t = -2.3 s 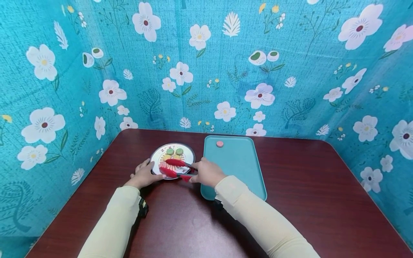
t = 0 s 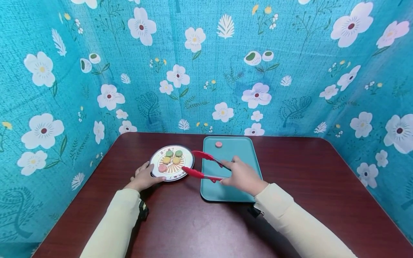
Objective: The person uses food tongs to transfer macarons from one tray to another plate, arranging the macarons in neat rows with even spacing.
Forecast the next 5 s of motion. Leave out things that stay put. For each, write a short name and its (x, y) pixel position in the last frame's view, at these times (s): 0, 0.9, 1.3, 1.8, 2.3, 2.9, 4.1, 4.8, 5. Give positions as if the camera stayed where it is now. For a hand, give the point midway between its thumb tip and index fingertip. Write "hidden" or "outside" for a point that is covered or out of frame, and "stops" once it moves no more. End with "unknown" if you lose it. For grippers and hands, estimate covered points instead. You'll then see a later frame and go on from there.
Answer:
red-tipped metal food tongs: (210, 168) (225, 166) (230, 165) (234, 163) (237, 162) (241, 160) (243, 157) stops
right hand: (224, 173) (237, 171) (243, 169) (247, 168) (249, 167) (252, 165) (253, 161) (251, 159) (250, 159)

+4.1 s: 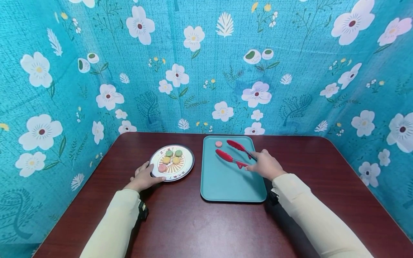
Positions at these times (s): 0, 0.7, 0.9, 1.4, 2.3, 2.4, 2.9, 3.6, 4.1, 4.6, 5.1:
right hand: (253, 161) (251, 158) (251, 158) (250, 157) (248, 156) (248, 156) (246, 156) (246, 156) (246, 156) (247, 156) (250, 156)

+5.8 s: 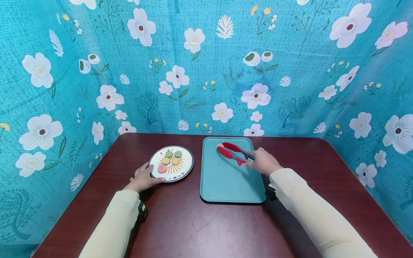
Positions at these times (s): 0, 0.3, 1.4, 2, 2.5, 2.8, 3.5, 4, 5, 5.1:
red-tipped metal food tongs: (240, 156) (240, 156) (234, 160) (229, 161) (225, 162) (224, 163) (220, 166) (217, 167) (208, 171) (207, 171)
pink macaron: (220, 145) (219, 147) (211, 149) (205, 151) (202, 153) (200, 154) (196, 156) (192, 159) (184, 164) (183, 165)
right hand: (251, 159) (251, 160) (246, 164) (241, 166) (238, 168) (237, 168) (232, 171) (228, 172) (220, 176) (219, 176)

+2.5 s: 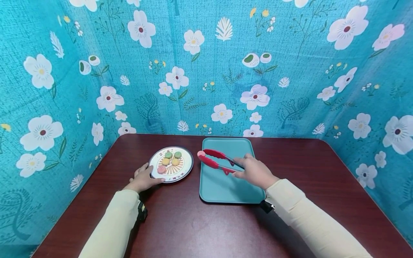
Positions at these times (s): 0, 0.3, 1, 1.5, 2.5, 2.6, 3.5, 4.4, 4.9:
red-tipped metal food tongs: (225, 163) (223, 163) (219, 166) (216, 167) (208, 171) (206, 172) (198, 173) (194, 172) (192, 171)
pink macaron: (201, 153) (199, 154) (195, 157) (192, 159) (184, 164) (183, 165) (176, 167) (174, 167) (172, 167)
right hand: (237, 168) (236, 169) (232, 172) (228, 173) (220, 176) (219, 176) (210, 177) (205, 175) (203, 174)

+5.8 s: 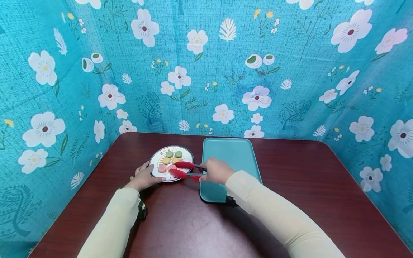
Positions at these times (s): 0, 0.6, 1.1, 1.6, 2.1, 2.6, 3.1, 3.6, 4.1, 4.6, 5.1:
red-tipped metal food tongs: (192, 172) (195, 172) (200, 172) (206, 170) (213, 168) (222, 166) (233, 164) (243, 162) (253, 162) (261, 162) (267, 161)
right hand: (203, 175) (206, 175) (211, 176) (217, 174) (227, 173) (236, 171) (246, 169) (255, 169) (262, 169) (270, 169) (276, 168)

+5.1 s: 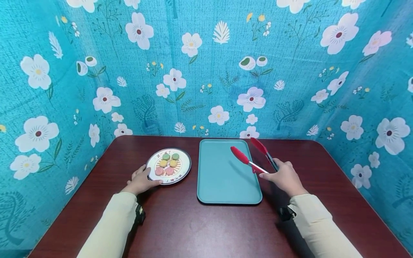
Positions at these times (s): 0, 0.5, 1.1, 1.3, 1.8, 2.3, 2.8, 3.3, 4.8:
red-tipped metal food tongs: (262, 161) (268, 159) (274, 160) (276, 159) (280, 158) (283, 159) stops
right hand: (271, 168) (276, 167) (281, 167) (282, 168) (287, 166) (290, 165) (290, 168) stops

